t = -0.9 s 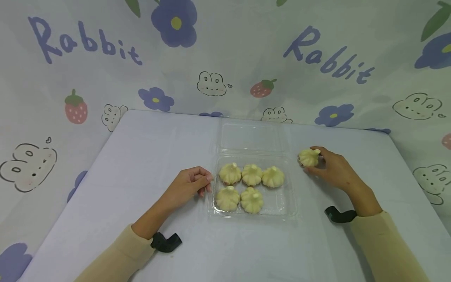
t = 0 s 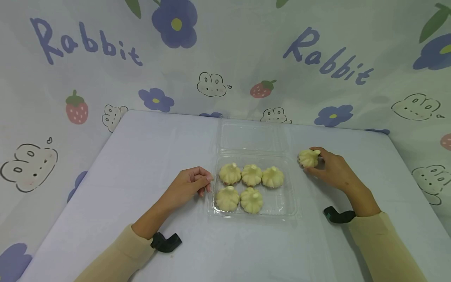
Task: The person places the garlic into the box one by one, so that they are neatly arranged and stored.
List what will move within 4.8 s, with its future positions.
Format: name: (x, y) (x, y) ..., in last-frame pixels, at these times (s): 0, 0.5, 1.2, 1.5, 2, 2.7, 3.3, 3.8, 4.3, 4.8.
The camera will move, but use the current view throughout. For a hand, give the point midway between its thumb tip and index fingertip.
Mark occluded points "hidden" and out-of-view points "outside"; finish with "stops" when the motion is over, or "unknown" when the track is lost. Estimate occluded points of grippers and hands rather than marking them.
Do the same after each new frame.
white garlic bulb: (309, 158) (309, 159) (310, 159) (311, 158) (310, 158) (300, 167) (291, 178) (282, 187) (277, 195) (274, 198)
right hand: (306, 160) (307, 160) (309, 161) (309, 160) (308, 161) (298, 170) (290, 181) (282, 191) (277, 197) (275, 201)

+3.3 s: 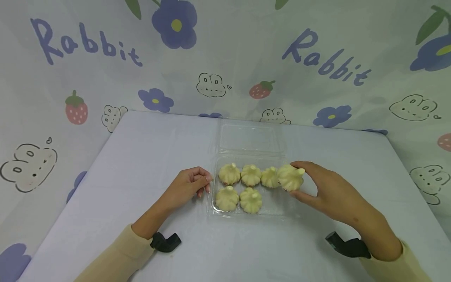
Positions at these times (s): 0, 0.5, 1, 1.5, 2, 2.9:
white garlic bulb: (290, 178) (281, 186) (276, 194) (274, 198) stops
right hand: (289, 181) (281, 191) (276, 197) (274, 201) stops

